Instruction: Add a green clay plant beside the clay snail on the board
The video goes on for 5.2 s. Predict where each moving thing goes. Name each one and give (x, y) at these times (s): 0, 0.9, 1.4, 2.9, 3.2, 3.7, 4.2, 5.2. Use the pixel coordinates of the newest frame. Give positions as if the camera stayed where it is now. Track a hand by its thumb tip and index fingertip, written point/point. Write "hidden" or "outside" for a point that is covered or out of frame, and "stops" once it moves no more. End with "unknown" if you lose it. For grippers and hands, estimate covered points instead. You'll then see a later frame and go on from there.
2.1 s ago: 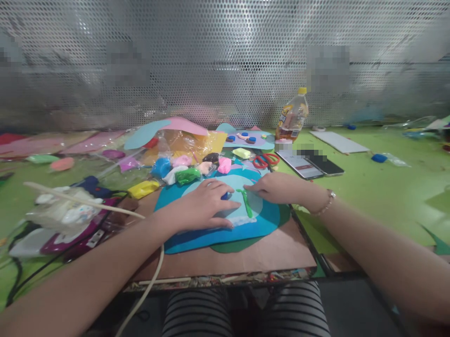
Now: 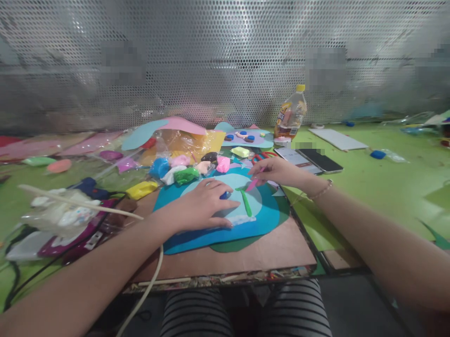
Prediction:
right hand: (254, 178)/(250, 178) (249, 183)/(259, 179) (250, 184)/(261, 179) (249, 183)/(255, 178) stops

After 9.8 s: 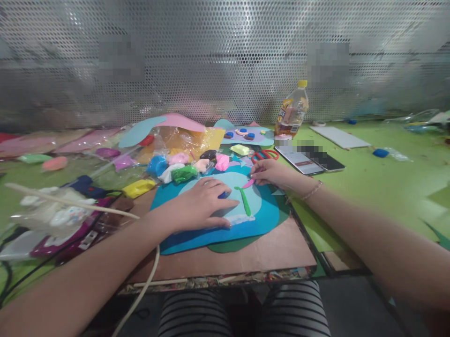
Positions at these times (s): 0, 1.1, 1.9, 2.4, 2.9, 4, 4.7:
pink plastic clay sculpting tool: (250, 182) (254, 172) stops

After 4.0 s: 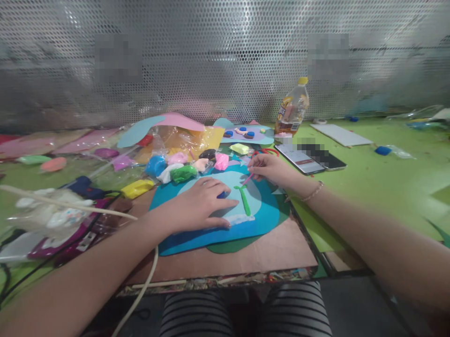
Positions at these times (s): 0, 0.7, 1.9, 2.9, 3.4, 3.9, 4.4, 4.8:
right hand: (249, 170)/(250, 169) (249, 171)/(252, 170) (249, 169)/(252, 167) (251, 172)/(249, 172) (252, 167)/(257, 167) (252, 169)/(252, 170) (253, 165)/(250, 162) (258, 177)/(243, 181)

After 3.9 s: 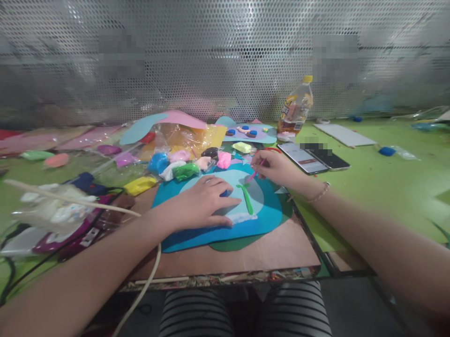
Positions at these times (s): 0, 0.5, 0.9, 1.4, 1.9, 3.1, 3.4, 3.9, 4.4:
right hand: (254, 168)/(254, 169) (255, 164)/(252, 161) (260, 176)/(245, 180) (259, 183)/(243, 185) (261, 181)/(243, 184) (258, 182)/(241, 185) (258, 180)/(241, 180) (263, 189)/(252, 189) (260, 187)/(247, 184)

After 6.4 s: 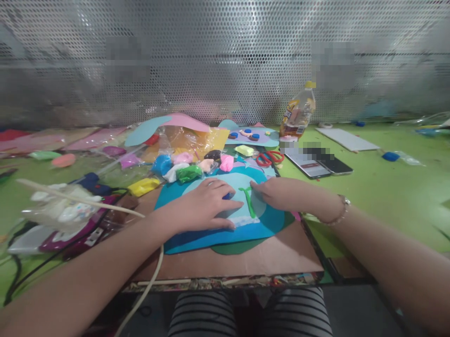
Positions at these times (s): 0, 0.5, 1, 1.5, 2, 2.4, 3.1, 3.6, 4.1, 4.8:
left hand: (233, 228)/(241, 208) (234, 228)/(242, 207) (234, 229)/(241, 208) (234, 228)/(242, 207) (234, 228)/(242, 208) (234, 227)/(242, 207) (235, 228)/(242, 207) (234, 228)/(242, 207) (234, 225)/(242, 208) (233, 212)/(237, 203)
right hand: (262, 193)/(253, 189) (263, 191)/(249, 185) (263, 191)/(253, 187) (264, 192)/(250, 182) (263, 196)/(261, 199) (264, 198)/(255, 198) stops

